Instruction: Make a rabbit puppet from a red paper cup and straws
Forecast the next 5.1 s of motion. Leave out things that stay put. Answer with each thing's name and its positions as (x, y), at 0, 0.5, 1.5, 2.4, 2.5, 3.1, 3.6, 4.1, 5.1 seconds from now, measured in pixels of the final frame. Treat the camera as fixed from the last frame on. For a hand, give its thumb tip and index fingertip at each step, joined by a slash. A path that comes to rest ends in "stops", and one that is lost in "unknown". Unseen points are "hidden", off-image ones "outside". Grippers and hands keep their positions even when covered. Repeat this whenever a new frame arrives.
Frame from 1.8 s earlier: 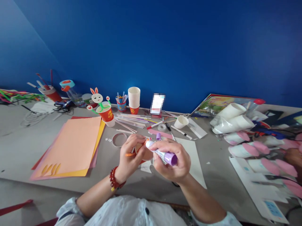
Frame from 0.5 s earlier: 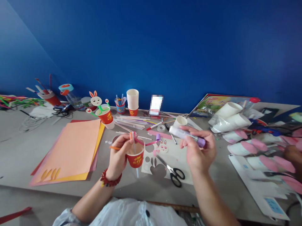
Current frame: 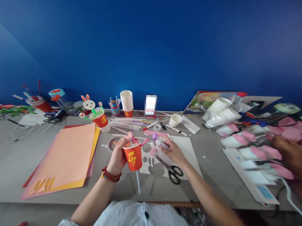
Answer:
red paper cup with straws: (134, 156) (133, 155) (134, 156) (133, 156) (134, 156) (135, 157) (137, 159) (141, 162) (143, 165)
purple and white glue stick: (162, 144) (158, 138) hidden (154, 122) stops
purple glue stick cap: (155, 136) (154, 134) (173, 134) hidden hidden hidden hidden hidden hidden
paper rabbit face with pink eyes: (160, 146) (160, 146) (160, 146) (160, 146) (160, 146) (160, 146) (160, 145) (161, 137) (143, 136)
left hand: (131, 138)/(132, 138) (130, 138)/(130, 137) (132, 138)/(132, 138) (131, 138)/(132, 138) (131, 138)/(132, 138) (133, 140)/(134, 140) (135, 142)/(136, 142) (141, 144)/(141, 146) (144, 146)/(142, 147)
right hand: (161, 147)/(160, 137) (158, 141)/(155, 133) (172, 133)/(176, 134) (153, 125)/(153, 120) (152, 126)/(152, 122) (159, 139)/(161, 139) (163, 149)/(164, 145) (162, 140)/(165, 141) (145, 139)/(149, 139)

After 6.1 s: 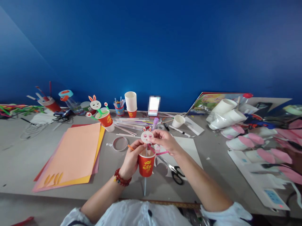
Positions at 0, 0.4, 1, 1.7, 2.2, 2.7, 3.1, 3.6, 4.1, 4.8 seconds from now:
red paper cup with straws: (147, 163) (147, 163) (146, 163) (146, 162) (147, 162) (147, 163) (147, 163) (149, 156) stops
paper rabbit face with pink eyes: (147, 136) (147, 136) (147, 136) (147, 137) (148, 137) (149, 137) (148, 137) (153, 132) stops
left hand: (147, 145)/(146, 143) (147, 145)/(147, 143) (146, 144)/(145, 146) (147, 144)/(146, 145) (147, 144)/(146, 146) (148, 145)/(146, 146) (147, 145)/(146, 145) (147, 149)/(150, 140) (151, 153)/(151, 141) (151, 153)/(150, 141)

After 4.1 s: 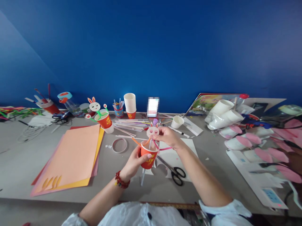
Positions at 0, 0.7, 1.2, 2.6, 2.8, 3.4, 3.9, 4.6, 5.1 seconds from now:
red paper cup with straws: (149, 156) (148, 155) (148, 156) (148, 154) (148, 154) (148, 154) (137, 146) (118, 164) (105, 155)
paper rabbit face with pink eyes: (153, 131) (152, 131) (152, 131) (147, 131) (147, 131) (148, 131) (136, 122) (120, 140) (106, 132)
white paper scrap with cut-out holes: (158, 163) (158, 163) (158, 163) (158, 163) (158, 163) (158, 163) (158, 163) (152, 169) (152, 165)
left hand: (151, 154)/(150, 142) (150, 154)/(149, 142) (150, 154)/(149, 143) (146, 150)/(148, 142) (148, 151)/(148, 142) (149, 151)/(149, 144) (136, 140)/(139, 137) (118, 159)/(120, 152) (104, 151)/(108, 147)
right hand: (150, 136)/(149, 135) (148, 137)/(150, 135) (152, 137)/(150, 136) (150, 157)/(149, 149) (150, 157)/(148, 149) (151, 157)/(149, 150) (168, 139)/(166, 142) (155, 153)/(153, 153) (156, 152)/(154, 152)

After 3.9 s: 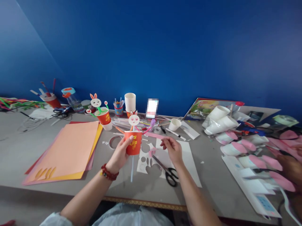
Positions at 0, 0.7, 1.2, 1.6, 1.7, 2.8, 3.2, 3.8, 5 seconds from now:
red paper cup with straws: (133, 143) (113, 160) (101, 150) (124, 154) stops
paper rabbit face with pink eyes: (134, 119) (118, 135) (105, 126) (129, 133) (127, 132) (129, 134) stops
black-handled scissors: (168, 172) (168, 172) (168, 172) (168, 172) (168, 172) (165, 166) (174, 159) (175, 160) (186, 167)
small pink paper paw cutout: (152, 153) (151, 154) (151, 153) (153, 152) (153, 151) (140, 145) stops
left hand: (133, 136)/(136, 134) (114, 153)/(116, 148) (101, 144)/(105, 142) (125, 148)/(126, 147) (124, 145)/(124, 146) (120, 149)/(115, 140) (154, 187)/(159, 161) (157, 178)/(155, 152) (154, 181)/(154, 159)
right hand: (164, 138)/(162, 141) (150, 151)/(148, 152) (152, 151)/(150, 151) (152, 150)/(151, 152) (153, 149)/(152, 152) (166, 166)/(168, 167) (175, 158)/(176, 159) (174, 158)/(175, 159) (159, 154)/(157, 152)

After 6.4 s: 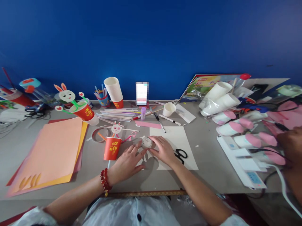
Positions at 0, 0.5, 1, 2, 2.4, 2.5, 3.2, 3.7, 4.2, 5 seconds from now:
right hand: (150, 148)/(148, 137) (150, 147)/(148, 137) (149, 147)/(147, 136) (150, 146)/(148, 136) (149, 147)/(148, 136) (148, 147)/(147, 136) (150, 146)/(147, 136) (157, 124)/(159, 121) (159, 121)/(160, 122) (159, 123)/(162, 122)

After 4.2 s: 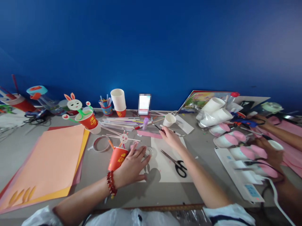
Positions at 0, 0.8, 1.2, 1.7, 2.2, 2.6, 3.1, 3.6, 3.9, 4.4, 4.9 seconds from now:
black and white pen: (159, 129) (161, 133) (164, 147) (160, 140) (159, 147) (156, 146) (156, 146) (155, 149) (154, 151) (151, 149) (152, 148)
right hand: (161, 132)/(161, 132) (161, 133)/(163, 132) (164, 142)/(160, 142) (156, 143)/(155, 145) (154, 149)/(155, 150) (152, 148)/(152, 149) (152, 148)/(152, 150) (152, 150)/(152, 152) (151, 151)/(152, 153) (150, 149)/(150, 151) (151, 150)/(150, 152)

